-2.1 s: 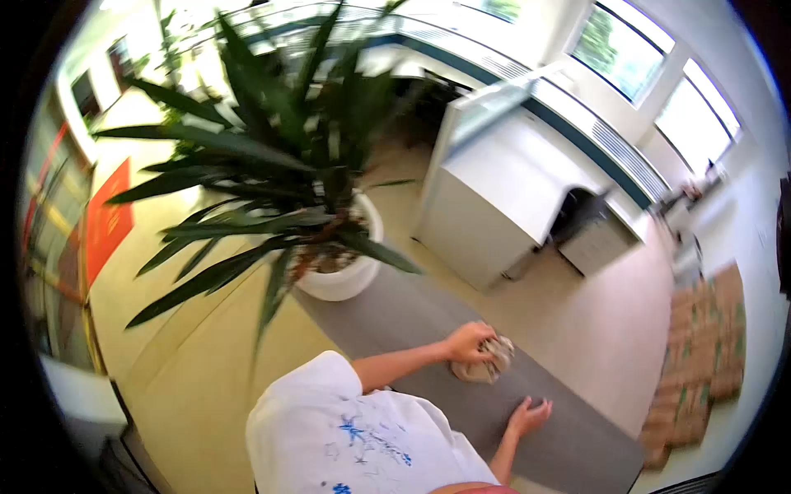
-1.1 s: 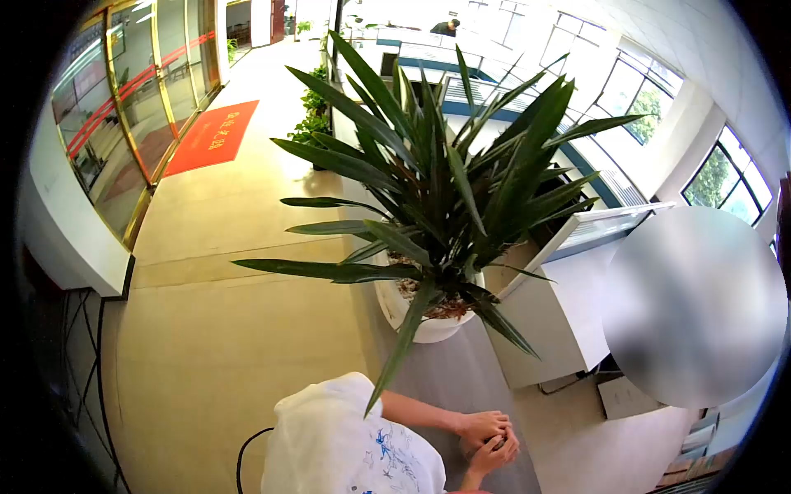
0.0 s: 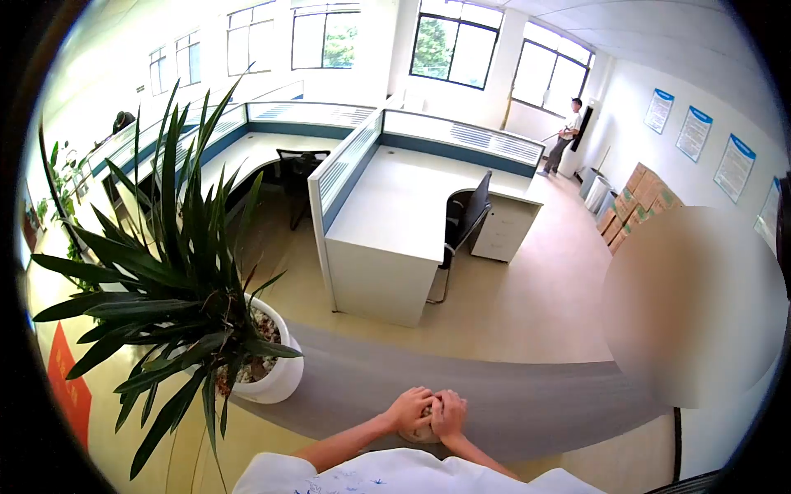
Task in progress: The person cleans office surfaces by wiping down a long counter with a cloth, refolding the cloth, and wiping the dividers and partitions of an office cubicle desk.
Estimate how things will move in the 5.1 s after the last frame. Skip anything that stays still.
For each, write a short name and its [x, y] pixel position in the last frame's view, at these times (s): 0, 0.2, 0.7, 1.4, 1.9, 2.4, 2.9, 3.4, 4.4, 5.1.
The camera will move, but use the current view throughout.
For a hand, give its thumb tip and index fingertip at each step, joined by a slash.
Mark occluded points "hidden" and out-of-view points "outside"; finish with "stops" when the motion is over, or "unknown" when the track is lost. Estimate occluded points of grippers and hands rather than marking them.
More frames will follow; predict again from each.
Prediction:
beige cleaning cloth: [423, 427] [429, 391] [423, 433] [420, 410] [431, 380] [424, 409] [423, 415] [429, 394] [411, 395] [405, 404]
left hand: [434, 416]/[438, 401] [441, 379]/[444, 366] [430, 417]/[432, 404] [433, 415]/[436, 399] [441, 365]/[441, 355] [434, 402]/[436, 390] [434, 406]/[431, 395] [439, 379]/[440, 365] [492, 445]/[569, 407] [447, 399]/[448, 391]
right hand: [435, 399]/[437, 396] [443, 364]/[443, 365] [428, 406]/[431, 401] [430, 407]/[434, 399] [445, 352]/[439, 356] [433, 394]/[431, 391] [435, 389]/[435, 393] [443, 365]/[440, 370] [407, 398]/[420, 379] [409, 407]/[417, 387]

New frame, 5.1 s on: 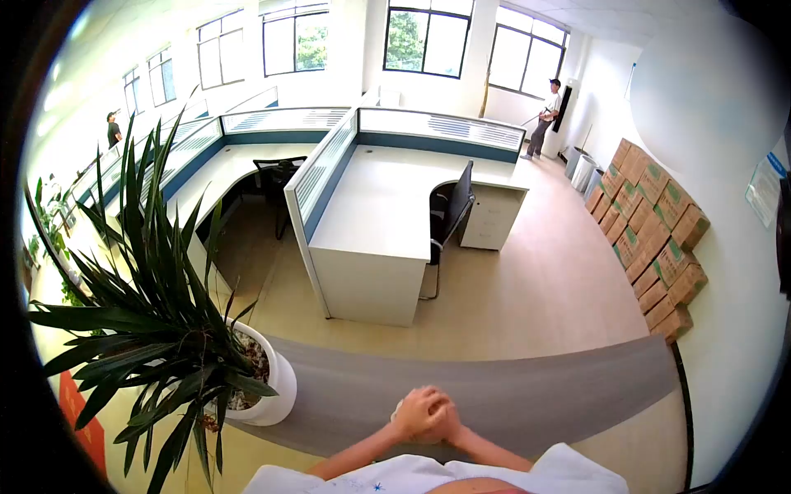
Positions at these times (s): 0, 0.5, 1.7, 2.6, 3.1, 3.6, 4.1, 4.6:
beige cleaning cloth: [403, 414] [417, 418] [414, 409] [416, 405] [422, 424] [457, 457] [519, 463] [622, 426]
left hand: [445, 406]/[445, 397] [433, 402]/[432, 390] [412, 392]/[415, 384] [413, 393]/[412, 382] [418, 412]/[414, 401] [454, 448]/[448, 438] [534, 448]/[527, 438] [629, 418]/[627, 410]
right hand: [407, 416]/[414, 396] [414, 411]/[430, 398] [419, 388]/[420, 386] [423, 396]/[432, 391] [429, 415]/[438, 410] [464, 453]/[472, 448] [536, 453]/[540, 450] [629, 423]/[627, 423]

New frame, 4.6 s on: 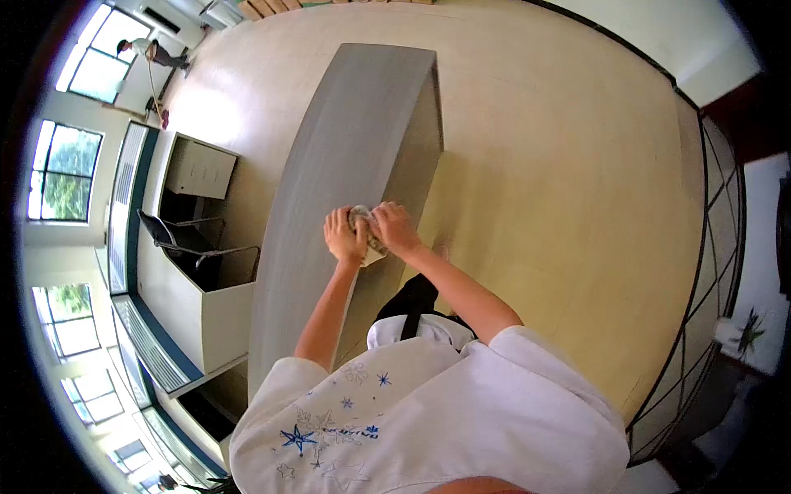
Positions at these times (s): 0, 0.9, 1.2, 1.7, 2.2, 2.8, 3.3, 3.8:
beige cleaning cloth: [366, 231] [419, 68] [403, 54] [358, 48] [354, 46] [331, 58] [336, 67] [324, 76]
left hand: [359, 218]/[350, 211] [405, 53]/[397, 53] [388, 49]/[380, 51] [336, 45]/[334, 49] [332, 48]/[329, 50] [314, 60]/[314, 64] [314, 67]/[313, 71] [313, 74]/[314, 77]
right hand: [369, 218]/[374, 212] [413, 59]/[417, 57] [392, 49]/[394, 46] [348, 40]/[352, 41] [340, 41]/[343, 42] [315, 71]/[317, 72] [331, 88]/[330, 94] [325, 96]/[329, 101]

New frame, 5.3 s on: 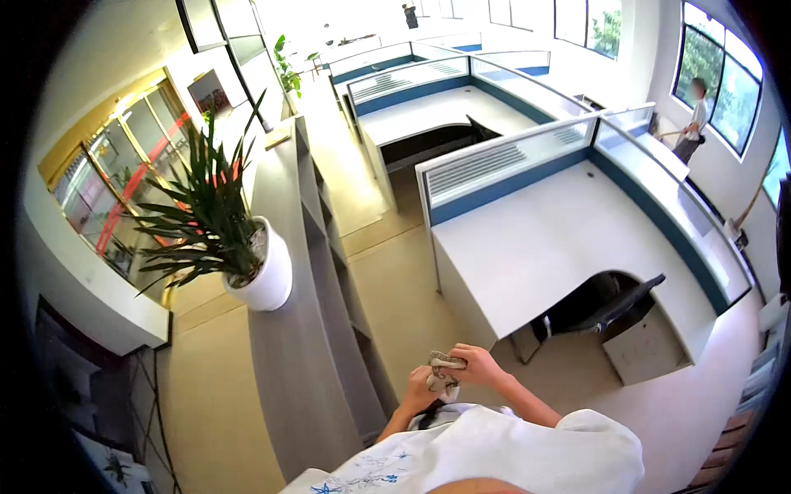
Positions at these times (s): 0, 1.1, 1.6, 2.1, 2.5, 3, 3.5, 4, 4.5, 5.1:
beige cleaning cloth: [444, 374] [365, 153] [394, 154] [430, 147] [449, 148] [478, 143] [492, 142] [452, 155] [481, 146] [515, 133]
left hand: [444, 381]/[440, 370] [350, 146]/[364, 144] [384, 154]/[402, 160] [429, 130]/[444, 125] [446, 142]/[453, 145] [491, 138]/[496, 142] [516, 141]/[515, 144] [513, 137]/[511, 139] [515, 137]/[513, 140] [536, 125]/[539, 131]
right hand: [439, 374]/[445, 363] [363, 157]/[377, 138] [400, 154]/[413, 146] [444, 153]/[458, 164] [445, 163]/[460, 164] [483, 150]/[494, 154] [484, 142]/[502, 151] [442, 153]/[459, 166] [473, 146]/[489, 152] [518, 131]/[534, 135]

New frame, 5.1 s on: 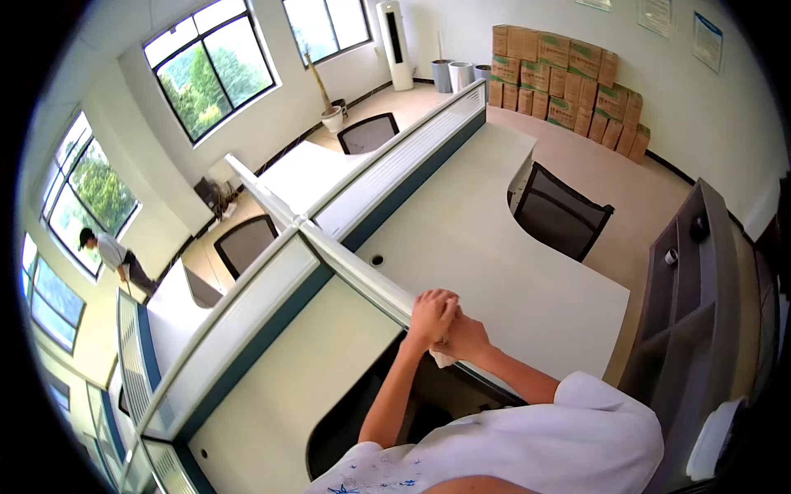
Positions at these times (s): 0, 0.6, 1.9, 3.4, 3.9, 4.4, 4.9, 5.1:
beige cleaning cloth: [442, 351] [483, 361] [453, 331] [504, 337] [482, 343] [547, 373] [446, 328] [494, 353]
left hand: [452, 301]/[454, 298] [432, 275]/[425, 277] [466, 325]/[455, 308] [519, 372]/[524, 350] [484, 329]/[480, 307] [538, 377]/[544, 359] [455, 314]/[452, 304] [498, 347]/[494, 334]
right hand: [434, 347]/[443, 312] [495, 371]/[503, 352] [558, 408]/[559, 384] [548, 393]/[541, 381] [550, 394]/[545, 384] [552, 402]/[545, 388] [557, 404]/[556, 386] [556, 402]/[557, 388]

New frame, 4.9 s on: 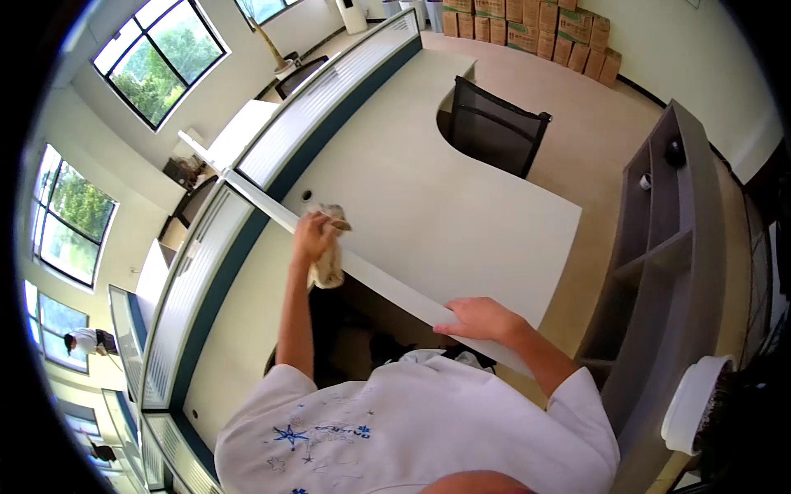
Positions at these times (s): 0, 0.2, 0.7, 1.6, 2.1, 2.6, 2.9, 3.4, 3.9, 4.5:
beige cleaning cloth: [326, 246] [368, 269] [339, 245] [368, 271] [388, 285] [412, 310] [409, 314] [408, 313] [416, 303] [412, 310]
left hand: [333, 231]/[332, 222] [370, 262]/[369, 249] [333, 235]/[335, 226] [359, 258]/[359, 245] [393, 276]/[389, 265] [346, 239]/[344, 232] [326, 232]/[327, 237] stops
right hand: [436, 330]/[450, 309] [436, 328]/[451, 312] [437, 328]/[449, 310] [442, 336]/[445, 315] [432, 332]/[438, 295] [415, 314]/[429, 269] [403, 316]/[403, 284] [414, 294]/[429, 281] [411, 327]/[409, 298] [413, 323]/[426, 286]

